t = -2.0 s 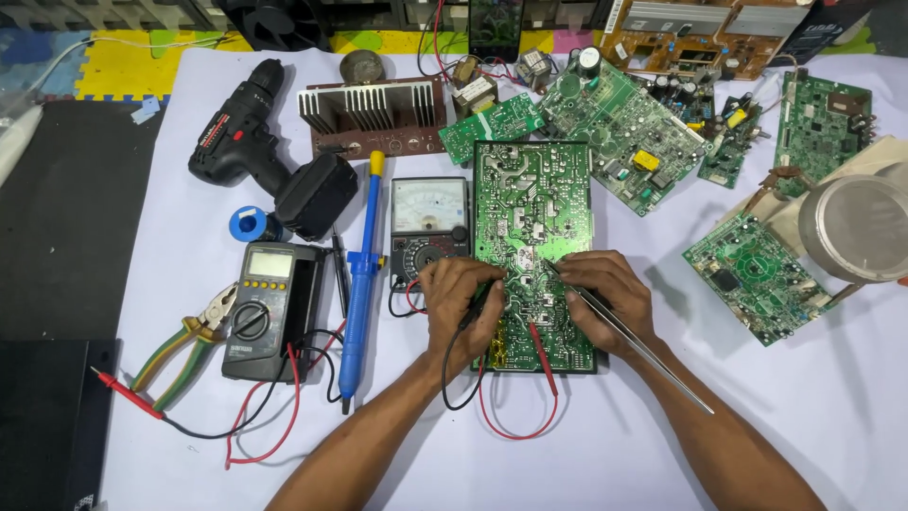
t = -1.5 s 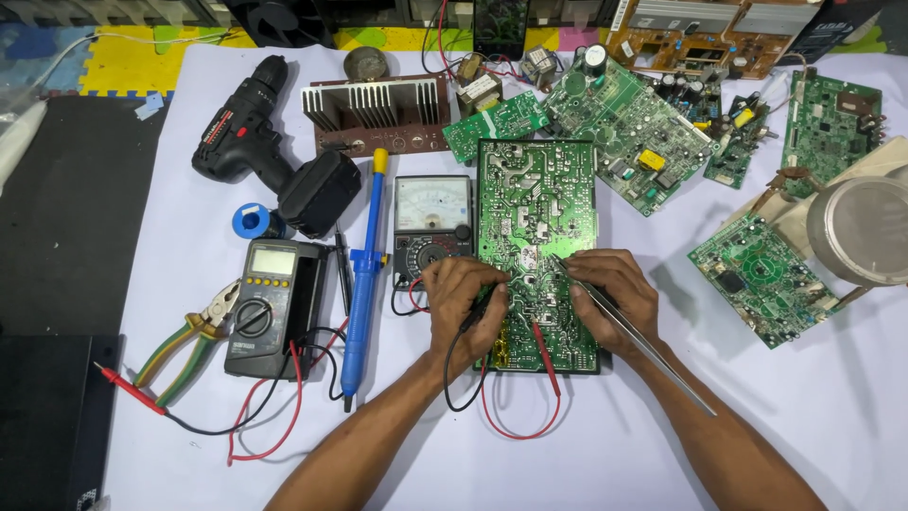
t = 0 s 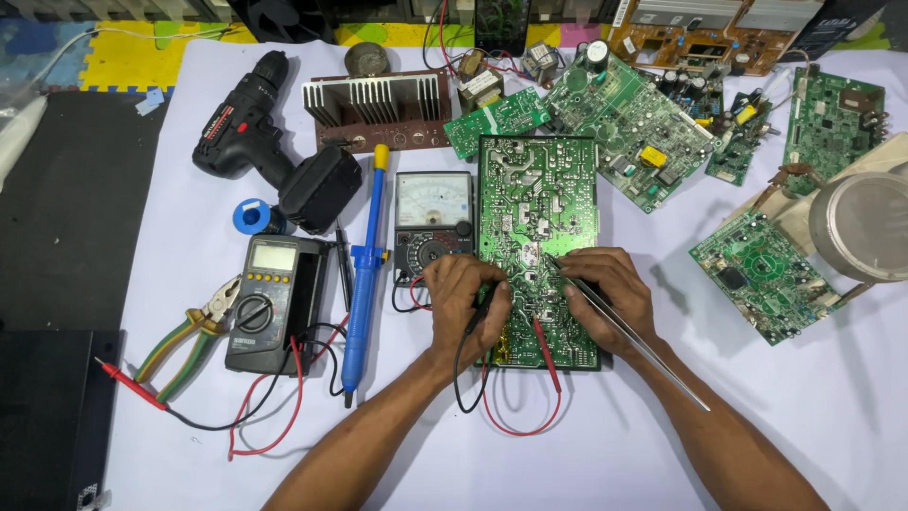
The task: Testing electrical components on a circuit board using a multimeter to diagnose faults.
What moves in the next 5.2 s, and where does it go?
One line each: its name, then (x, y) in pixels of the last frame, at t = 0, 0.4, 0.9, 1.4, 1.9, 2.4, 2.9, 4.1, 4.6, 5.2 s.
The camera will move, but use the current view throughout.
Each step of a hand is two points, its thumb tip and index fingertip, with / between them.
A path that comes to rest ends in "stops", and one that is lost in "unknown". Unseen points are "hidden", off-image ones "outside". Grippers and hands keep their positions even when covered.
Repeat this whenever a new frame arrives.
long metal tweezers: (629, 331) (627, 331) (635, 332) (635, 333) (633, 331) (630, 329) (629, 329) (632, 333) (631, 329) (648, 331)

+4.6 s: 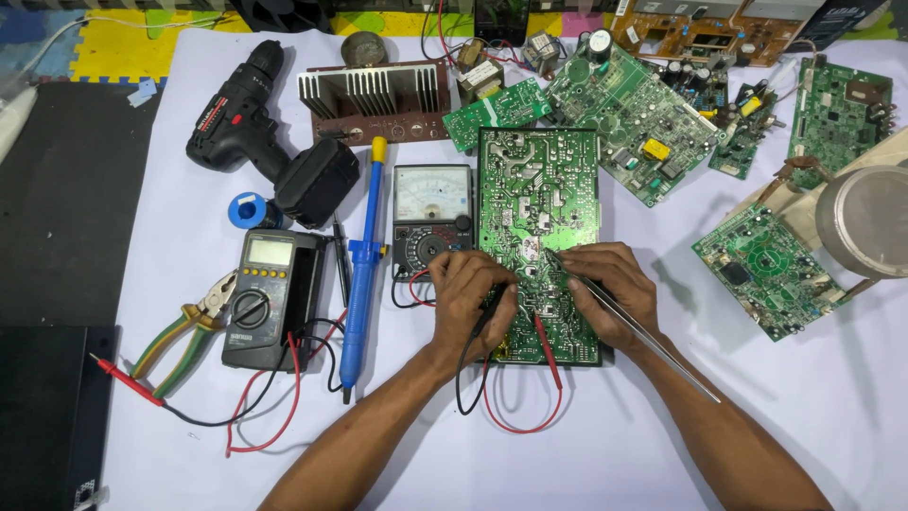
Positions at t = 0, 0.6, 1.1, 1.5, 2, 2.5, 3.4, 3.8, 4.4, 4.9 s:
long metal tweezers: (633, 325) (650, 327) (629, 307) (624, 318) (622, 316) (630, 317) (620, 311) (622, 315) (621, 319) (621, 324)
left hand: (514, 282)/(515, 285) (510, 280)/(513, 284) (506, 276)/(505, 280) (504, 273)/(508, 272) (508, 269)/(509, 263) (509, 270)/(510, 262) (507, 270)/(510, 265) (512, 272)/(514, 269) stops
right hand: (568, 278)/(563, 268) (571, 284)/(566, 281) (581, 257)/(586, 245) (567, 271)/(567, 260) (563, 273)/(560, 262) (562, 275)/(561, 262) (564, 267)/(566, 253) (560, 274)/(559, 261) (558, 276)/(555, 263) (554, 285)/(551, 274)

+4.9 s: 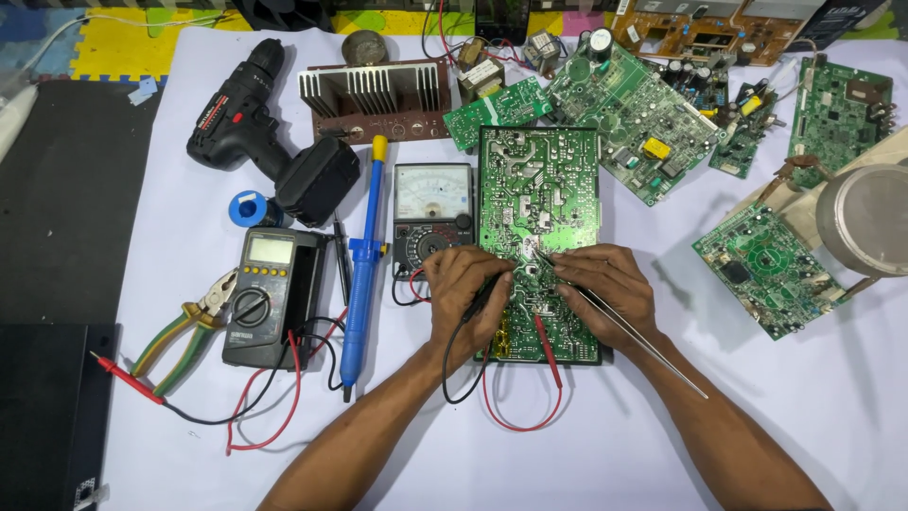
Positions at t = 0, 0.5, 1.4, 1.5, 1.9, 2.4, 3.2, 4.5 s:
long metal tweezers: (621, 322) (624, 323) (624, 321) (628, 321) (615, 313) (592, 315) (592, 308) (612, 308)
left hand: (512, 271)/(516, 268) (510, 271)/(513, 267) (505, 268)/(509, 264) (504, 269)/(508, 265) (507, 267)/(510, 263) (503, 269)/(504, 259) (494, 266)/(497, 258) (504, 268)/(509, 259)
right hand: (554, 284)/(551, 272) (560, 278)/(558, 266) (561, 277)/(558, 267) (561, 278)/(557, 269) (555, 280)/(550, 261) (545, 292)/(540, 256) (549, 287)/(542, 266) (561, 283)/(553, 269)

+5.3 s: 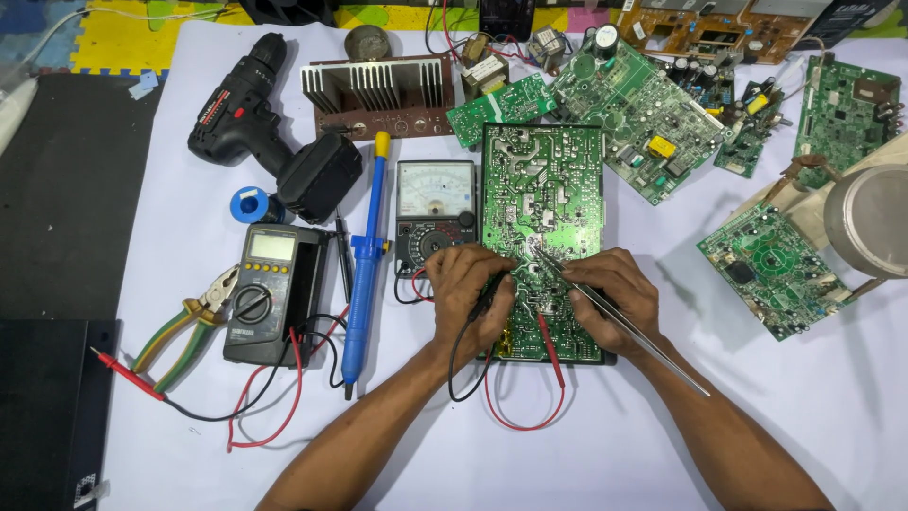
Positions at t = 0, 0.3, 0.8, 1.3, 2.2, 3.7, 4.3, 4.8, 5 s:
long metal tweezers: (621, 321) (623, 319) (616, 325) (613, 327) (612, 329) (601, 328) stops
right hand: (569, 288)/(564, 278) (571, 287)/(565, 276) (564, 294)/(557, 284) (562, 297)/(553, 286) (560, 306)/(550, 295) (552, 304)/(543, 291) (551, 299)/(541, 284) stops

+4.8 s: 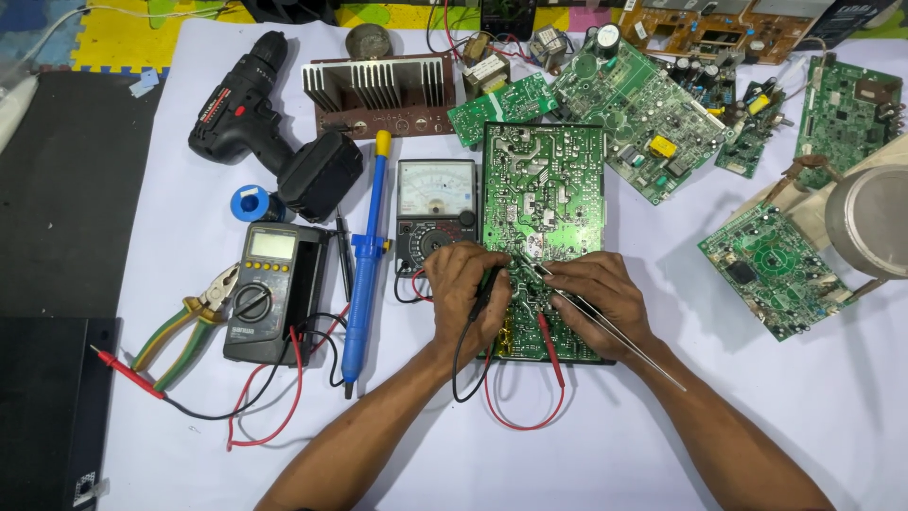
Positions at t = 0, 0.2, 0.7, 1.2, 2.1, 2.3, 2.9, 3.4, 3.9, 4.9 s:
long metal tweezers: (599, 322) (600, 322) (613, 308) (608, 311) (603, 311) (603, 311) (623, 328) (648, 332) (638, 319) (630, 353)
left hand: (504, 269)/(509, 263) (506, 270)/(510, 265) (508, 270)/(512, 265) (507, 268)/(512, 262) (507, 268)/(514, 262) (509, 268)/(516, 260) (503, 279)/(507, 284) (515, 281)/(518, 287) (519, 275)/(521, 275) (510, 269)/(510, 257)
right hand: (554, 296)/(544, 281) (553, 295)/(545, 282) (562, 280)/(556, 267) (559, 285)/(553, 271) (558, 284)/(552, 269) (558, 285)/(552, 269) (569, 301)/(562, 293) (590, 304)/(583, 304) (614, 264)/(615, 260) (581, 366)/(527, 356)

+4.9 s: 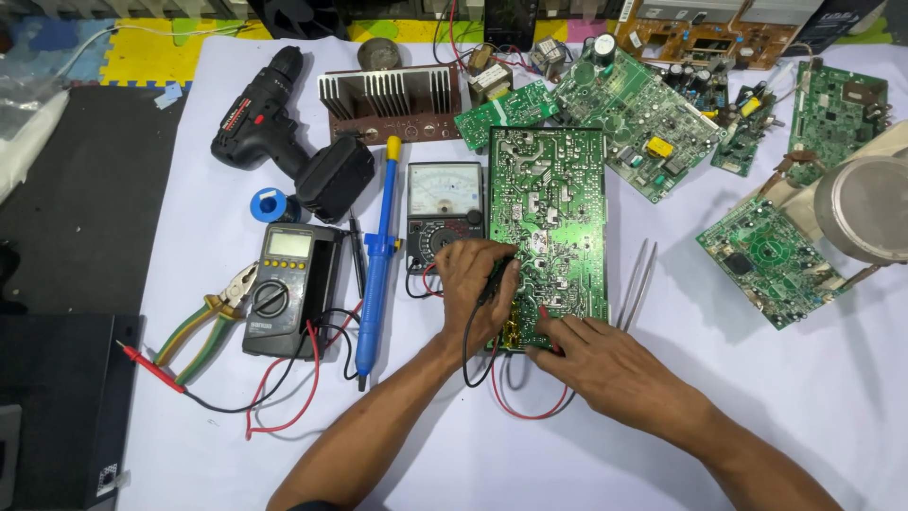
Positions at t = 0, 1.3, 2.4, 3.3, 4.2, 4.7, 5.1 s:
red multimeter probe: (553, 338) (593, 283) (603, 288) (611, 286) (617, 285) (604, 278) (605, 281)
left hand: (517, 262)/(517, 251) (535, 272)/(536, 273) (537, 275)/(536, 278) (542, 284)/(537, 289) (540, 283)/(537, 288) (536, 271)/(535, 267) (534, 269)/(532, 262)
right hand: (587, 358)/(534, 349) (569, 279)/(572, 268) (571, 289)/(568, 281) (573, 280)/(575, 280) (579, 281)/(579, 285) (573, 273)/(576, 258) (576, 273)/(576, 258)

